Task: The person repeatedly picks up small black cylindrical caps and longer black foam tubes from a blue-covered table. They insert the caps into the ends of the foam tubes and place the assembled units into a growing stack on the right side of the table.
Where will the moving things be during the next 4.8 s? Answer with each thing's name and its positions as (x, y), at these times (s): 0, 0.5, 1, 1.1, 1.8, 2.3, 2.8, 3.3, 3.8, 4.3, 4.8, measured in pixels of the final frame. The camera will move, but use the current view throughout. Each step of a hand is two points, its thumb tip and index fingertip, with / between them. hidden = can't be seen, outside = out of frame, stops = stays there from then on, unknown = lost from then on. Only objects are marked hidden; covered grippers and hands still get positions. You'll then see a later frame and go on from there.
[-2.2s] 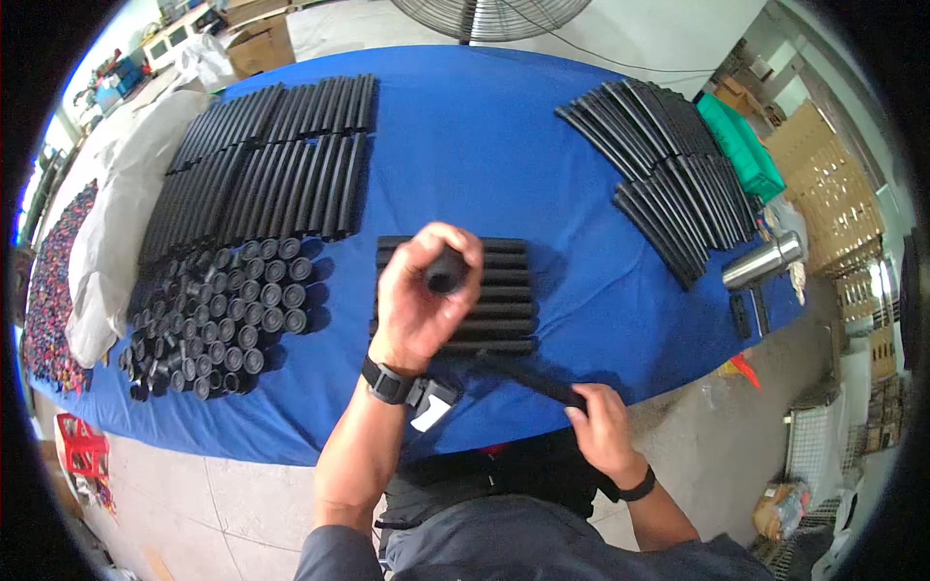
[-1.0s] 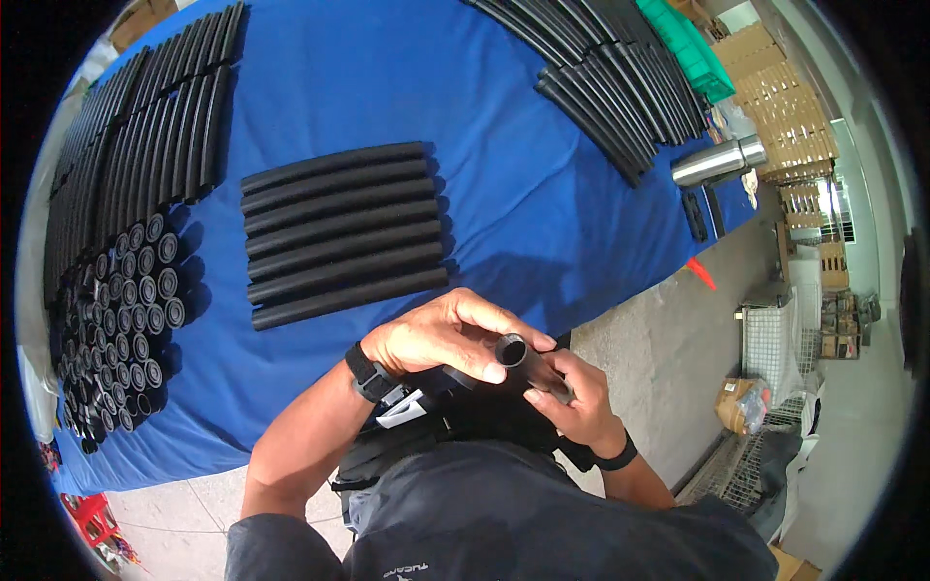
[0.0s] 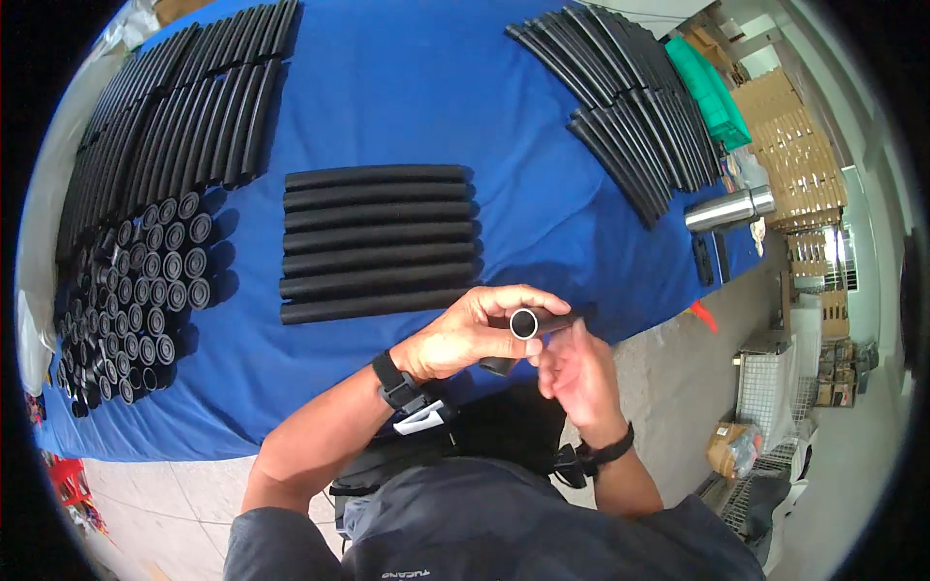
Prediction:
long black tube: (548, 322) (562, 344) (560, 362) (559, 361) (577, 351) (562, 362) (516, 348) (498, 345) (496, 342) (494, 344) (500, 357)
small black cap: (497, 362) (498, 371) (495, 377) (495, 377) (498, 240) (479, 262) (495, 281) (474, 269) (473, 272) (456, 263) (448, 263)
left hand: (542, 348)/(564, 300) (538, 359)/(565, 328) (536, 372)/(565, 344) (536, 369)/(564, 343) (459, 173)/(511, 217) (458, 199)/(498, 245) (473, 222)/(519, 272) (452, 213)/(492, 259) (464, 219)/(490, 265) (433, 205)/(468, 243) (445, 205)/(460, 218)
right hand: (571, 344)/(557, 345) (548, 353)/(569, 331) (546, 383)/(563, 349) (550, 381)/(566, 351) (584, 372)/(560, 359) (555, 391)/(548, 366) (526, 398)/(508, 379) (512, 381)/(488, 376) (501, 382)/(494, 371) (508, 403)/(496, 369) (522, 400)/(489, 399)

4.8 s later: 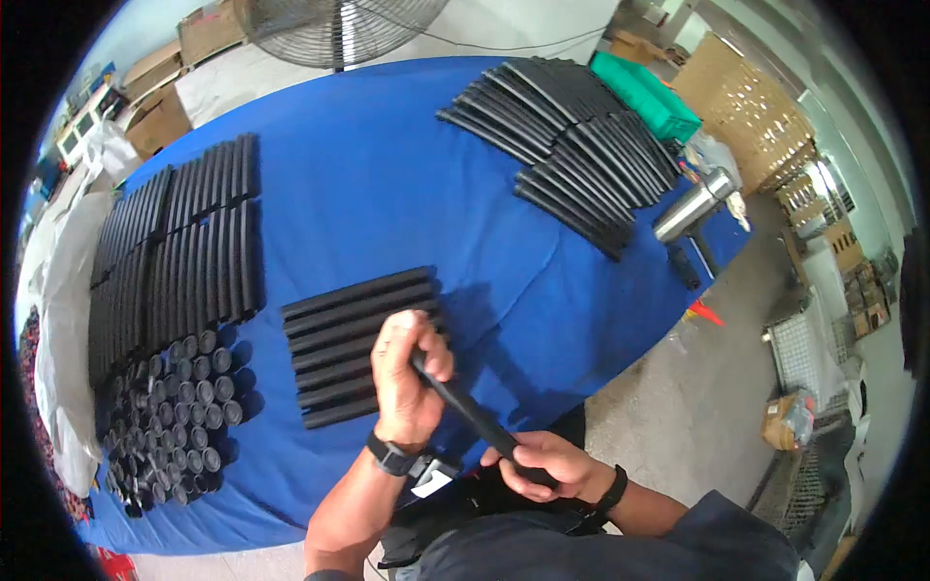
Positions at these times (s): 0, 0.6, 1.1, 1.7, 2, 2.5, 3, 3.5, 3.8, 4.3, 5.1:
long black tube: (484, 424) (531, 438) (527, 442) (531, 440) (533, 436) (526, 464) (505, 450) (497, 446) (513, 452) (527, 449) (470, 464)
small black cap: (420, 359) (490, 380) (492, 387) (487, 379) (486, 378) (466, 424) (430, 410) (432, 408) (446, 417) (458, 432) (383, 441)
left hand: (405, 314)/(421, 320) (525, 391)/(514, 384) (520, 386)/(506, 391) (520, 383)/(508, 386) (520, 385)/(510, 384) (499, 426)/(487, 425) (461, 409)/(451, 411) (464, 410)/(453, 409) (479, 431)/(471, 416) (483, 447)/(485, 431) (398, 429)/(395, 425)
right hand: (517, 455)/(490, 460) (564, 471)/(555, 466) (552, 482)/(553, 476) (579, 464)/(549, 470) (590, 453)/(551, 465) (571, 471)/(547, 494) (553, 473)/(532, 480) (545, 465)/(531, 459) (556, 465)/(537, 478) (569, 457)/(557, 464) (503, 487)/(490, 478)

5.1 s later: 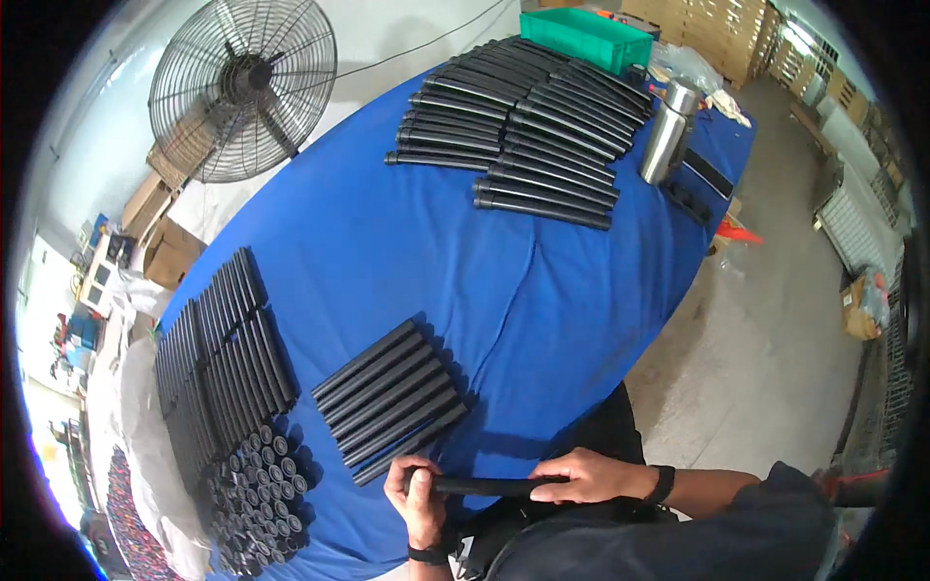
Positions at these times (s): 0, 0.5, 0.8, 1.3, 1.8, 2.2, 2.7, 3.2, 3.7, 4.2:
long black tube: (491, 487) (481, 492) (490, 496) (491, 493) (487, 483) (565, 157) (552, 144) (554, 140) (553, 166) (553, 166)
small black cap: (414, 481) (402, 484) (400, 487) (409, 488) (409, 486) (511, 141) (513, 128) (516, 127) hidden hidden
left hand: (422, 469)/(425, 464) (418, 485)/(410, 471) (417, 488)/(411, 476) (428, 488)/(420, 478) (427, 488)/(419, 468) (426, 480)/(418, 453) (426, 476)/(424, 459) (429, 471)/(426, 458) (443, 461)/(445, 458) (434, 487)/(417, 469)
right hand: (536, 498)/(531, 489) (544, 485)/(542, 503) (545, 484)/(540, 504) (542, 482)/(548, 500) (532, 485)/(537, 473) (606, 182)/(614, 169) (580, 161)/(590, 150) (588, 157)/(593, 144) (510, 238)/(500, 243) (483, 263)/(471, 271)

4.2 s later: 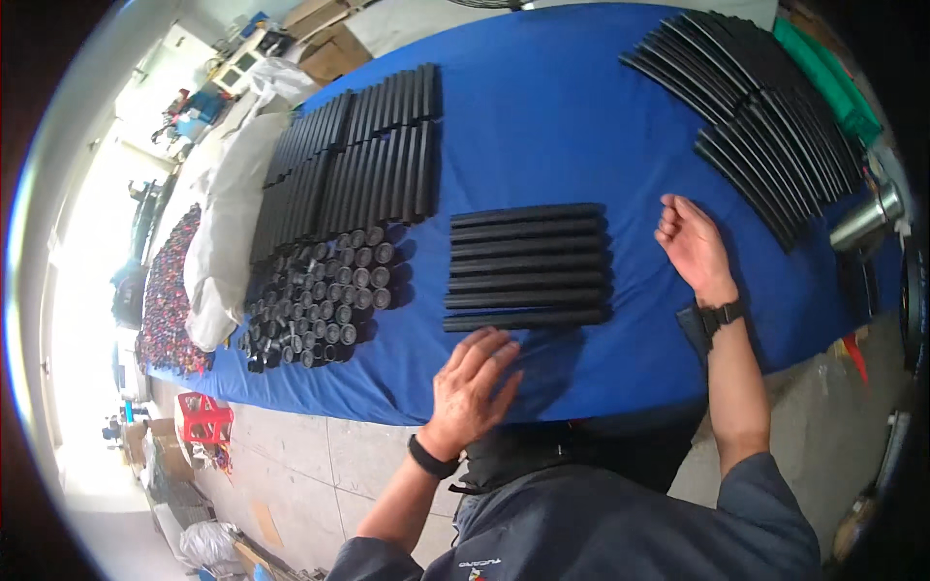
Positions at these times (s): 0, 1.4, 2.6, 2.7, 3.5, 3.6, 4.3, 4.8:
long black tube: (525, 320) (656, 290) (660, 301) (661, 306) (651, 407) (654, 405) (727, 358) (656, 337)
small black cap: (382, 298) (380, 298) (516, 339) (540, 339) (607, 365) (608, 362) (616, 336) (608, 332)
left hand: (517, 374)/(515, 347) (396, 317)/(384, 297) (506, 340)/(524, 310) (530, 340)/(553, 310) (609, 403)/(657, 387) (611, 399)/(657, 385) (641, 365)/(674, 314) (636, 361)/(665, 328)
right hand: (682, 201)/(668, 200) (647, 327)/(645, 317) (655, 340)/(648, 324) (656, 343)/(648, 327) (648, 445)/(660, 406) (652, 440)/(664, 409) (765, 350)/(748, 340) (686, 353)/(710, 334)

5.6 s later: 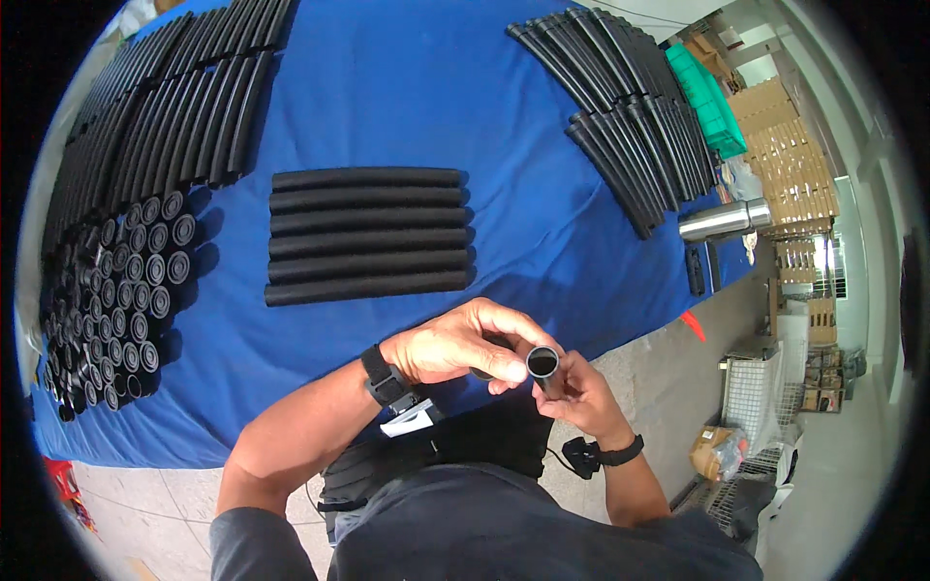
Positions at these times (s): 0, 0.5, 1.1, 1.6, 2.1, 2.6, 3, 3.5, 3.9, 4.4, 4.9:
long black tube: (549, 375) (570, 370) (538, 384) (440, 412) (442, 413) (434, 410) (437, 407) (439, 406) (408, 408) (405, 405) (407, 420)
small black cap: (491, 353) (488, 316) (409, 376) (368, 356) (378, 370) (371, 368) (375, 368) (371, 364) (332, 368) (333, 365) (322, 381)
left hand: (522, 373)/(554, 354) (469, 277)/(495, 295) (368, 328)/(431, 351) (314, 336)/(371, 332) (360, 336)/(379, 358) (349, 335)/(377, 358) (353, 334)/(378, 358) (325, 340)/(373, 328) (272, 340)/(334, 345) (281, 334)/(336, 350) (253, 339)/(316, 351)
right hand: (544, 402)/(543, 382) (583, 398)/(554, 382) (566, 420)/(524, 397) (474, 434)/(442, 429) (479, 432)/(453, 429) (474, 438)/(450, 427) (473, 437)/(458, 409) (474, 442)/(463, 408) (450, 444)/(442, 412) (450, 444)/(453, 406) (459, 445)/(436, 451)

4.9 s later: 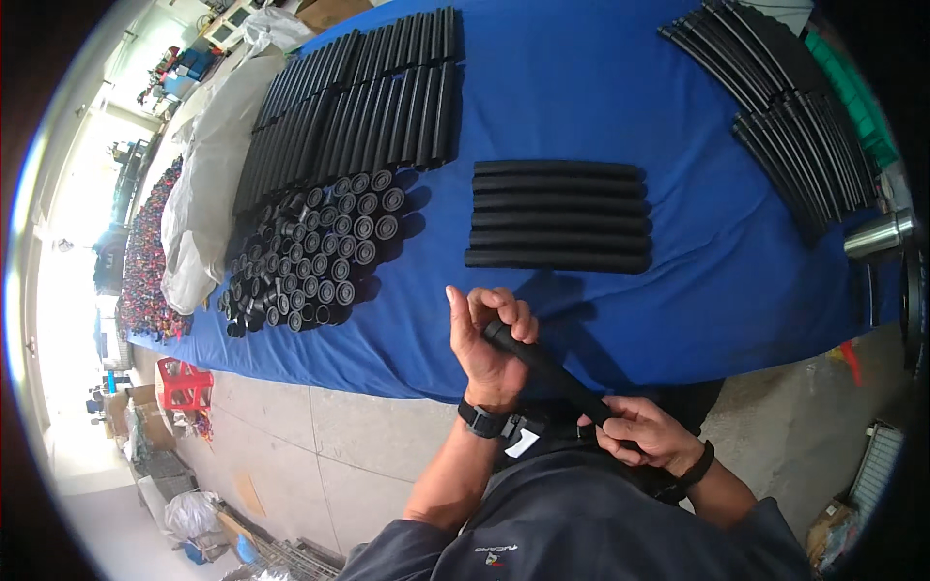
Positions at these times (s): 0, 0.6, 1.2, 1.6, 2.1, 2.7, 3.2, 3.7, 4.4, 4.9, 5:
small black cap: (497, 331) (484, 331) (493, 328) (480, 328) (475, 327) (467, 328) (480, 325) (481, 331) stops
left hand: (444, 289)/(497, 305) (432, 288)/(476, 314) (511, 311)/(508, 322) (504, 313)/(503, 312) (493, 308)/(493, 309) (484, 316)/(485, 315) (495, 312)/(495, 302) (513, 339)/(498, 322) (515, 356)/(507, 332) stops
right hand: (601, 420)/(580, 424) (584, 428)/(587, 400) (598, 418)/(603, 392) (590, 417)/(575, 422) (596, 415)/(582, 387) (605, 403)/(582, 424) (613, 399)/(597, 415) (623, 396)/(606, 407) (613, 407)/(602, 407) (611, 402)/(590, 408) (620, 400)/(597, 415)

